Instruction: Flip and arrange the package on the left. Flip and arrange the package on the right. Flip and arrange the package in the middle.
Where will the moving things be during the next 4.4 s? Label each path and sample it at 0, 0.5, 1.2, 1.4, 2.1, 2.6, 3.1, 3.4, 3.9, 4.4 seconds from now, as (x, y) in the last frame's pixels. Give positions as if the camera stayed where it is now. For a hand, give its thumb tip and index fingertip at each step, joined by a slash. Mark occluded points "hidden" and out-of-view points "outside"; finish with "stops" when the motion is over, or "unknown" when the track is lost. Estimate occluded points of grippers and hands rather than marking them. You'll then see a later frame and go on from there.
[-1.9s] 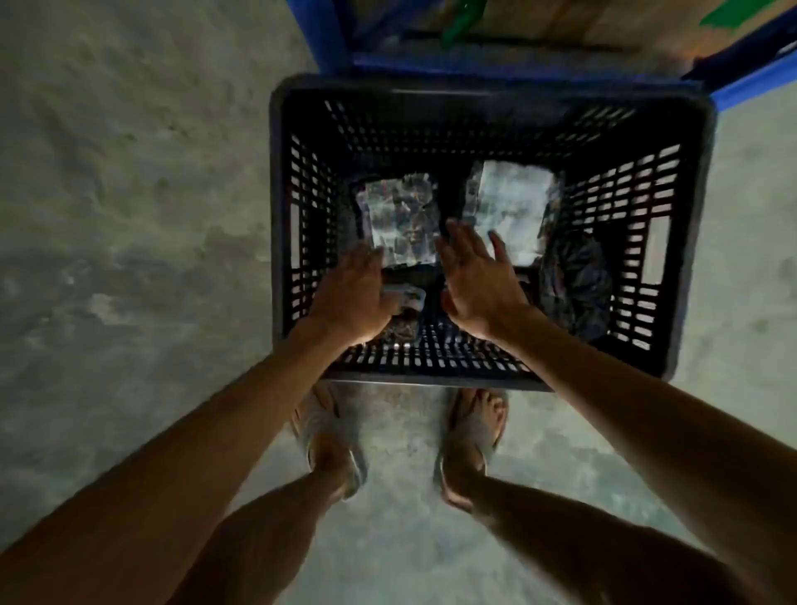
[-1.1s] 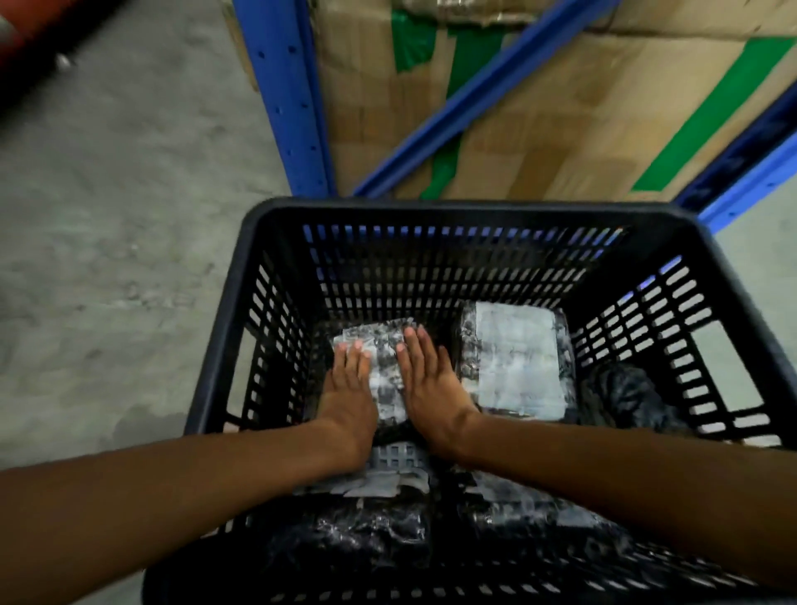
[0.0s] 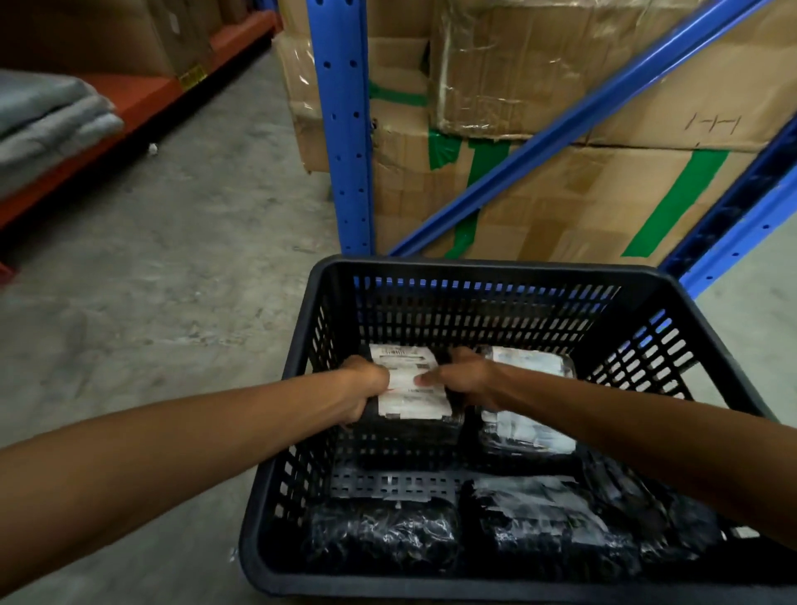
black wrapped package with white label: (408, 389) (395, 409) (394, 433) (394, 433) hidden hidden hidden hidden hidden hidden
black wrapped package with white label: (384, 534) (384, 534) (393, 503) (401, 482) (395, 394) (406, 401) stops
black package in clear wrap with white label: (526, 397) (526, 397) (526, 397) (526, 397) (526, 397) (526, 397) (526, 397) (532, 349) (417, 362) (394, 382)
left hand: (385, 387)/(384, 378) (393, 410)/(383, 408) (372, 517)/(382, 492) (401, 434)/(389, 434) (371, 385)/(380, 388) (473, 426)/(452, 345) (485, 423)/(511, 366) (518, 270)/(514, 293) (381, 358)/(378, 347) (379, 420)/(348, 341)
right hand: (415, 387)/(429, 373) (411, 411)/(435, 374) (411, 503)/(401, 474) (425, 418)/(420, 414) (396, 382)/(440, 348) (506, 383)/(511, 338) (543, 428)/(529, 360) (573, 323)/(558, 302) (439, 356)/(436, 346) (432, 362)/(438, 352)

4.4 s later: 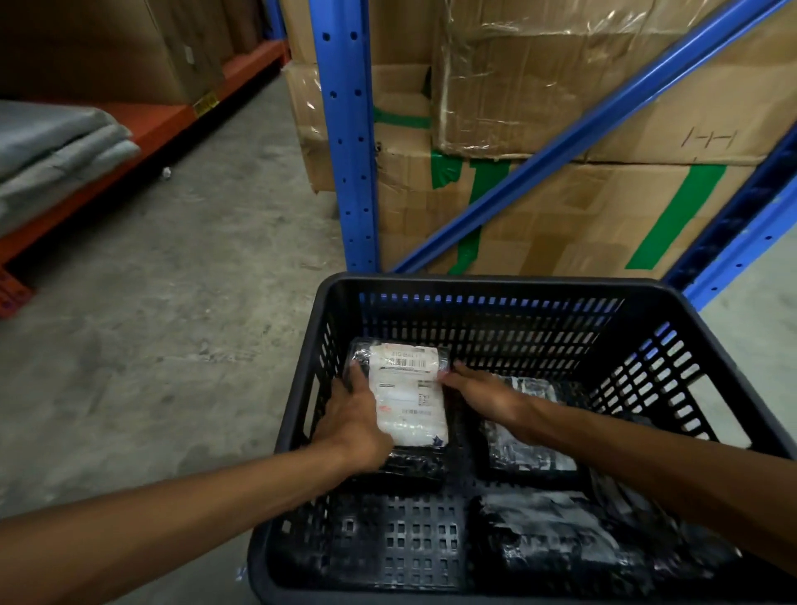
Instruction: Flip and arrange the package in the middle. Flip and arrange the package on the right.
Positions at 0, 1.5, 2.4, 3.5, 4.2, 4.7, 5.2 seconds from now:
black wrapped package with worn white label: (529, 430) (545, 376) (514, 420) hidden hidden hidden hidden
black wrapped package with white label: (554, 539) (554, 539) (554, 539) (596, 424) (549, 395) (659, 442) (659, 442)
black plastic package with large white label: (660, 511) (660, 511) (660, 511) (660, 511) (660, 511) (660, 511) (643, 480)
left hand: (384, 435)/(353, 357) (523, 316)/(531, 344) (501, 419)/(491, 400) (543, 330)/(531, 367) (501, 401)/(489, 387) unknown
right hand: (436, 376)/(442, 366) (574, 301)/(561, 328) (520, 400)/(554, 384) (610, 416)/(585, 346) (552, 393)/(539, 385) (728, 531)/(631, 478) (687, 530)/(647, 489)

